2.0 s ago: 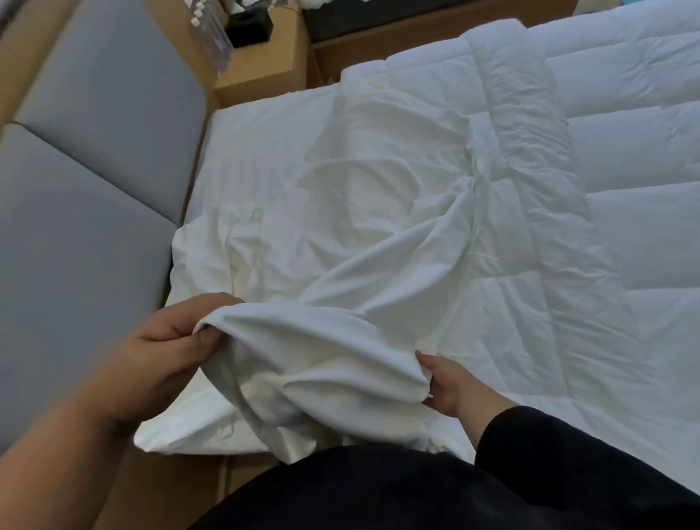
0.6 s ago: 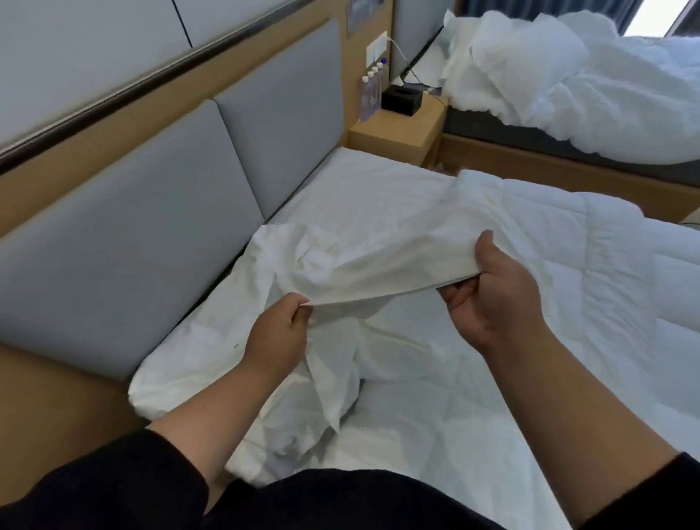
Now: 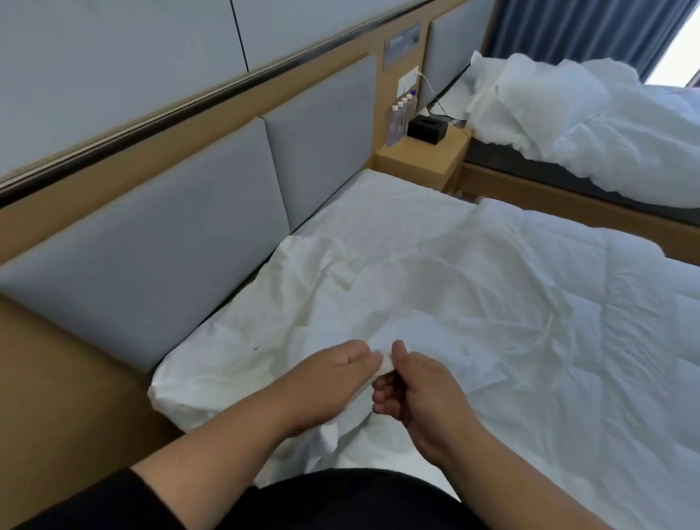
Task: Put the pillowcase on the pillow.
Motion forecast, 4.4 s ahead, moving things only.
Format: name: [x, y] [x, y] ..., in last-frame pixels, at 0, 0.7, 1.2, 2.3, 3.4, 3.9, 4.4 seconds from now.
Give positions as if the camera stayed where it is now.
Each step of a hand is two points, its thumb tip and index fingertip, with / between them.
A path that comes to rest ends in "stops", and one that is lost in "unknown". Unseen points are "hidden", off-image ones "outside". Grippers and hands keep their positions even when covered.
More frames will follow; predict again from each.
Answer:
off-white fabric cover: [361, 322] [344, 349] [309, 341] [309, 358] [457, 421] [384, 387] [182, 317]
white quilted duvet: [618, 361] [618, 361] [618, 361] [618, 361] outside [595, 478] [429, 343]
left hand: [382, 351]/[366, 380] [301, 394]/[281, 420] [263, 326]/[266, 303] [309, 372]/[289, 380] [460, 512]/[457, 527] [342, 393]/[348, 407] [209, 372]/[194, 384]
right hand: [395, 343]/[376, 371] [374, 381]/[361, 400] [315, 386]/[318, 381] outside outside unknown

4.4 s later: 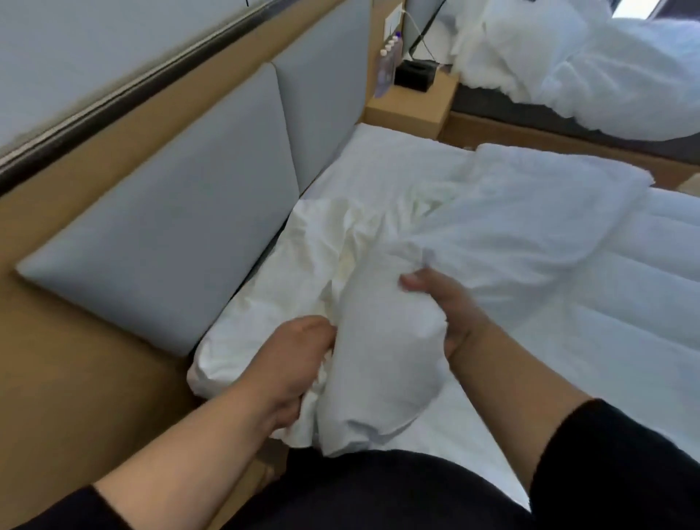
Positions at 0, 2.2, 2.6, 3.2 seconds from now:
off-white fabric cover: [301, 279] [281, 266] [257, 234] [302, 261]
white quilted duvet: [558, 273] [375, 235] [412, 251] [428, 255]
left hand: [341, 332]/[332, 345] [273, 323]/[268, 332] [338, 253]/[334, 273] [232, 235]/[263, 218]
right hand: [409, 289]/[368, 285] [298, 376]/[298, 366] [282, 377]/[288, 378] [326, 378]/[331, 370]

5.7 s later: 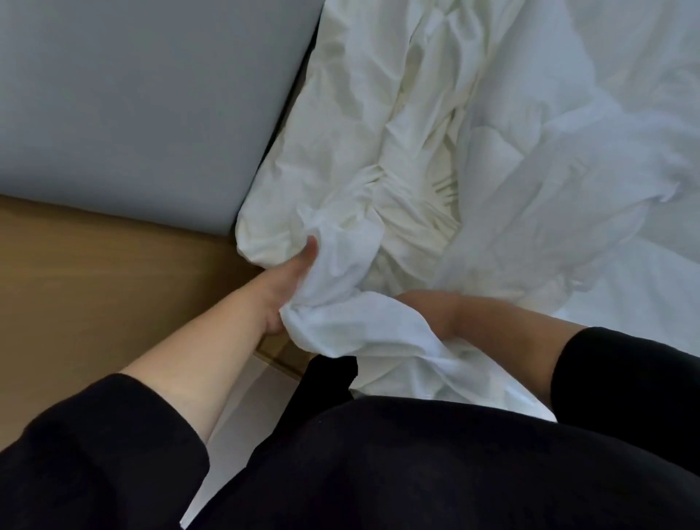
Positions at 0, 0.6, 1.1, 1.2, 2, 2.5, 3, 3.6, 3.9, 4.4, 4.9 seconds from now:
off-white fabric cover: [361, 213] [371, 189] [421, 174] [429, 183] [417, 213] [385, 274] [324, 222] [344, 200] outside [656, 199] [604, 178]
white quilted duvet: [585, 180] [559, 153] [692, 157] outside outside hidden hidden outside hidden hidden hidden
left hand: [318, 234]/[344, 264] [305, 249]/[321, 231] [495, 253]/[491, 256] [566, 243]/[518, 300] [401, 310]/[410, 314] [291, 336]/[325, 298] [397, 340]/[385, 344] [380, 344]/[364, 333] [504, 264]/[466, 188] outside/[665, 161] unknown
right hand: [389, 333]/[379, 320] [380, 276]/[384, 252] [434, 252]/[411, 257] [582, 211]/[469, 230] [681, 259]/[615, 286] unknown

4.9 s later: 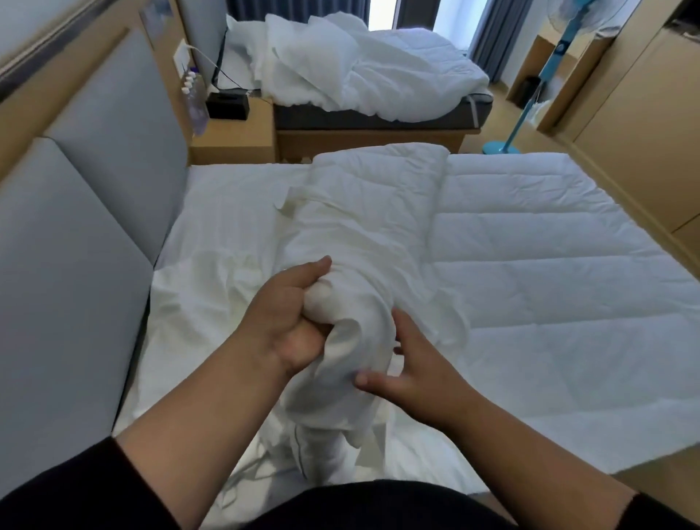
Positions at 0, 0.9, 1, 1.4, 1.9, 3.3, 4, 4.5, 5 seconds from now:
off-white fabric cover: [317, 322] [393, 314] [399, 306] [435, 245] [371, 289] [392, 297] [381, 324] [395, 308] [407, 299]
white quilted duvet: [503, 279] [562, 219] [566, 215] [577, 215] [549, 216] [550, 228] [547, 224] [572, 229] [552, 224]
left hand: [339, 266]/[358, 271] [349, 300]/[357, 298] [327, 273]/[335, 278] [528, 33]/[509, 15] [427, 322]/[393, 282] [381, 256]/[397, 260] [313, 261]/[333, 277] [291, 103]/[306, 129] [434, 149]/[439, 176]
right hand: [352, 371]/[366, 311] [516, 302]/[482, 274] [516, 300]/[499, 284] [465, 323]/[439, 278] [443, 299]/[423, 280] [422, 245]/[412, 237] [437, 272]/[426, 291] [458, 318]/[479, 315] [462, 295]/[458, 304]

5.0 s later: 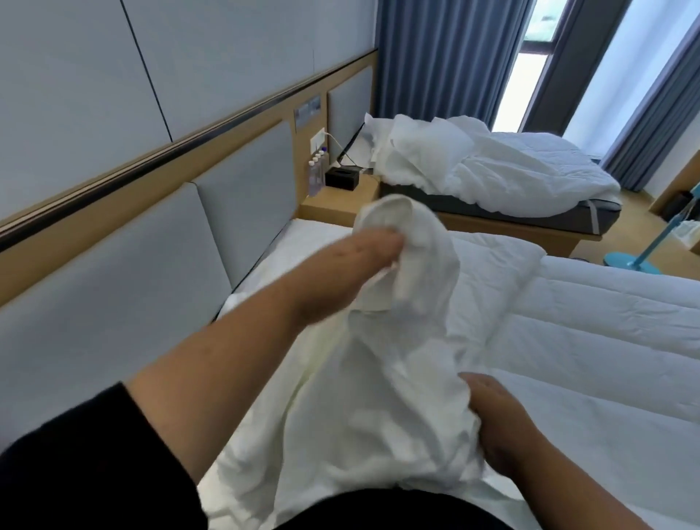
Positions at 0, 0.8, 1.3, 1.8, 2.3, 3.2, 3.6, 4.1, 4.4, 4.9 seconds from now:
off-white fabric cover: [361, 382] [345, 399] [341, 379] [335, 355] [302, 372] [314, 359] [312, 370] [296, 335] [314, 358] [341, 350]
white quilted duvet: [569, 355] [514, 329] [526, 327] [540, 325] [530, 346] [529, 340] [520, 344] [526, 341] [532, 345] [548, 336]
left hand: [402, 241]/[415, 268] [282, 400]/[289, 399] unknown
right hand: [434, 402]/[442, 414] [455, 400]/[476, 417] unknown

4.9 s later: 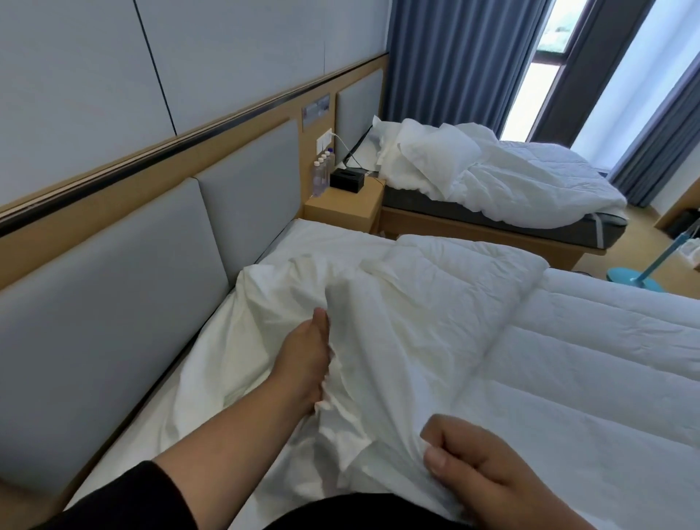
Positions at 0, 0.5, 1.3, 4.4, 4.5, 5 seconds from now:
off-white fabric cover: [334, 361] [345, 361] [322, 383] [335, 380] [333, 382] [326, 391]
white quilted duvet: [552, 361] [580, 375] [536, 371] [550, 367] [554, 367] [555, 382]
left hand: [318, 303]/[346, 323] [346, 332]/[372, 347] [328, 338]/[344, 355] [336, 330]/[331, 343] [332, 353]/[321, 388] [345, 372]/[344, 377]
right hand: [422, 447]/[445, 469] [390, 393]/[383, 385] [382, 397]/[368, 399] [402, 392]/[397, 398] [402, 401]/[404, 408] [370, 401]/[376, 431]

